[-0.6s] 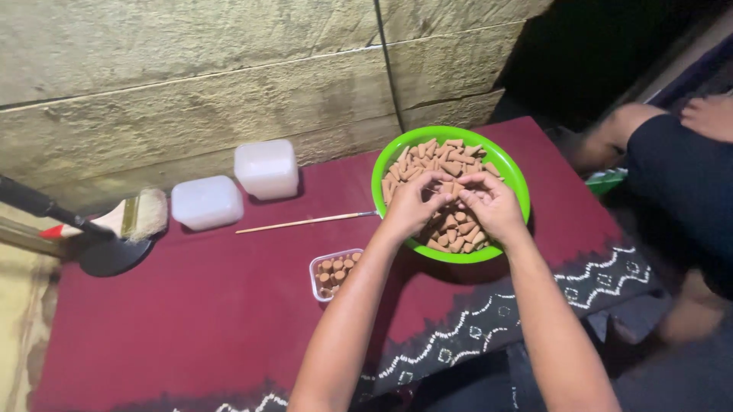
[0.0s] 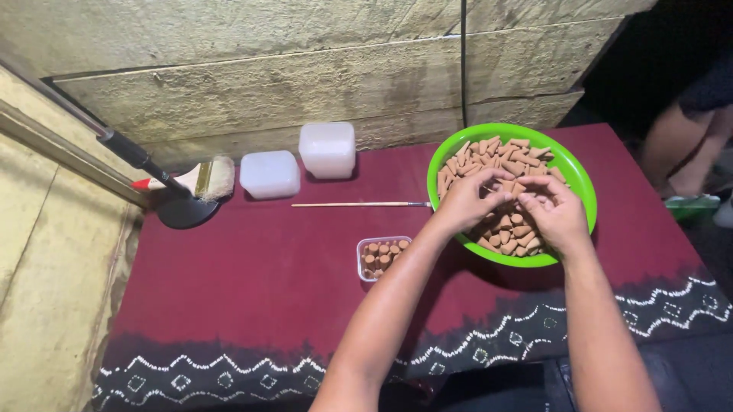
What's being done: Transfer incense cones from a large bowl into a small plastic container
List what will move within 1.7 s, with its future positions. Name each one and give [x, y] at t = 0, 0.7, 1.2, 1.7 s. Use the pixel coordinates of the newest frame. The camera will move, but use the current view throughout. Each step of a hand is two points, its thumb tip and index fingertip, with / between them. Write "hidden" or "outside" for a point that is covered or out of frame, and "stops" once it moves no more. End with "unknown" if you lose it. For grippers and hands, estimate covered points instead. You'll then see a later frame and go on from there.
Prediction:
brown incense cone: [510, 187] [513, 188] [490, 169] [403, 194]
left hand: [511, 197]/[512, 176] [509, 197]/[516, 175] [493, 181]/[495, 160] [404, 202]/[405, 184]
right hand: [523, 193]/[523, 177] [520, 195]/[521, 178] [529, 191]/[540, 182] [535, 181]/[547, 188]

